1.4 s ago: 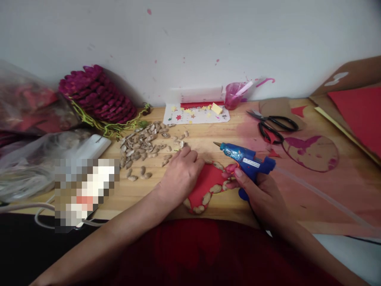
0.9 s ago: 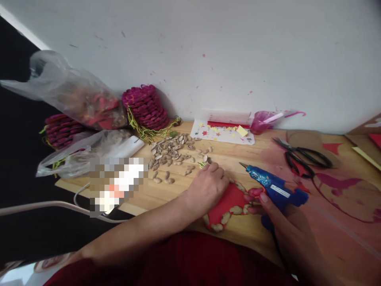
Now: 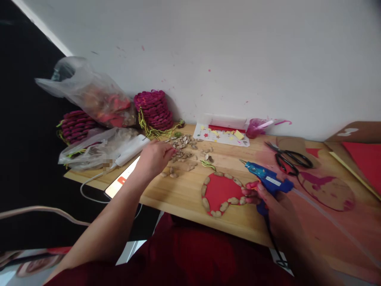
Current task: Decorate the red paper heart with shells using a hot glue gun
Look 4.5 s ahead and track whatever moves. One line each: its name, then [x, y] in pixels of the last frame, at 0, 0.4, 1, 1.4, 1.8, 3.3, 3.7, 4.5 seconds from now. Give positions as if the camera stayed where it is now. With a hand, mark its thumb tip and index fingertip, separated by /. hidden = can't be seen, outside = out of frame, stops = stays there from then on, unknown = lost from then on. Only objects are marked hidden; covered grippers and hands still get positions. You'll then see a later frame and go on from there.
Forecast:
small tan shell: hidden hidden hidden hidden hidden hidden [197, 161] [212, 173]
left hand: [176, 149]/[174, 155] [184, 164]/[185, 166] [195, 166]/[196, 168] [189, 160]/[188, 162] [180, 157]/[181, 159] [192, 159]/[192, 160] [195, 161]/[196, 162] [206, 173]/[209, 174]

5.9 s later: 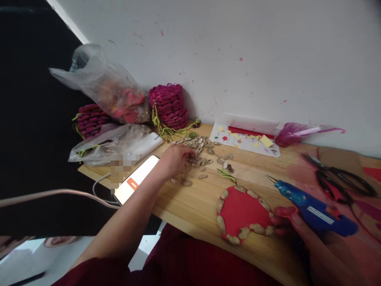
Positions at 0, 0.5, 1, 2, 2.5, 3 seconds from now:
left hand: [185, 151]/[193, 151] [188, 151]/[192, 150] [190, 154]/[193, 156] [206, 154]/[204, 158] [191, 156]/[198, 156] [177, 187]/[193, 179]

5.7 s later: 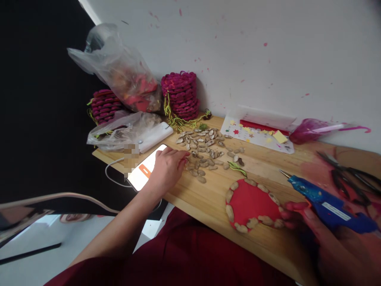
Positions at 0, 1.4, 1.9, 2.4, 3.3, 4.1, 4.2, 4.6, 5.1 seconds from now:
left hand: [184, 159]/[189, 155] [184, 160]/[191, 160] [187, 164]/[192, 160] [197, 193]/[204, 184] [199, 190]/[199, 188] [199, 187]/[204, 188] [200, 188]/[203, 187] [197, 186]/[202, 182] [200, 192]/[200, 189]

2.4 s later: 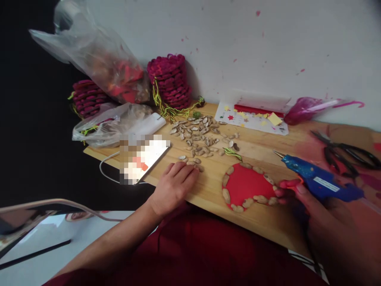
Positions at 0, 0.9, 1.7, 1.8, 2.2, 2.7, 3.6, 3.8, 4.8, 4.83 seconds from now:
left hand: [194, 181]/[200, 171] [195, 177]/[196, 176] [196, 175]/[200, 175] [196, 175]/[199, 174] [193, 173]/[198, 170] [197, 179]/[196, 176] [235, 166]/[234, 166] stops

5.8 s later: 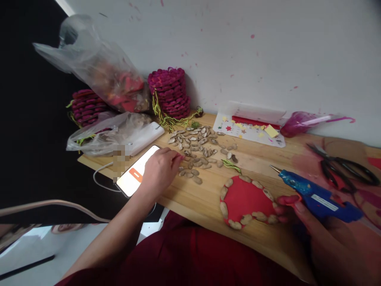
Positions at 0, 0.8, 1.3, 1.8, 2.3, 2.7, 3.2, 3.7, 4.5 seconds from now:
left hand: [179, 156]/[180, 158] [184, 155]/[188, 153] [185, 152]/[187, 154] [183, 150]/[185, 153] [194, 142]/[196, 145] [196, 141]/[197, 142] [193, 144]/[204, 139] [196, 137]/[203, 136] [182, 134]/[190, 129]

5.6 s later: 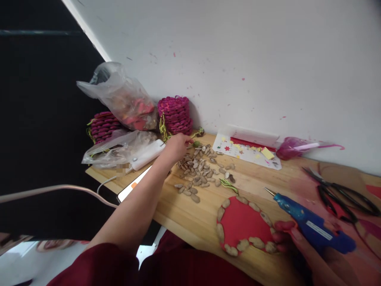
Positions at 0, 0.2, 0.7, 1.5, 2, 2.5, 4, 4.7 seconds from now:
left hand: [186, 144]/[193, 142] [194, 143]/[199, 139] [201, 144]/[203, 141] [197, 144]/[197, 145] [196, 147]/[196, 146] [206, 158]/[209, 157] [205, 151]/[208, 148] [210, 154]/[213, 152]
right hand: [289, 226]/[287, 233] [290, 225]/[284, 232] [289, 228]/[281, 229] [290, 226]/[281, 228] [289, 226]/[281, 230] [289, 228]/[280, 228] stops

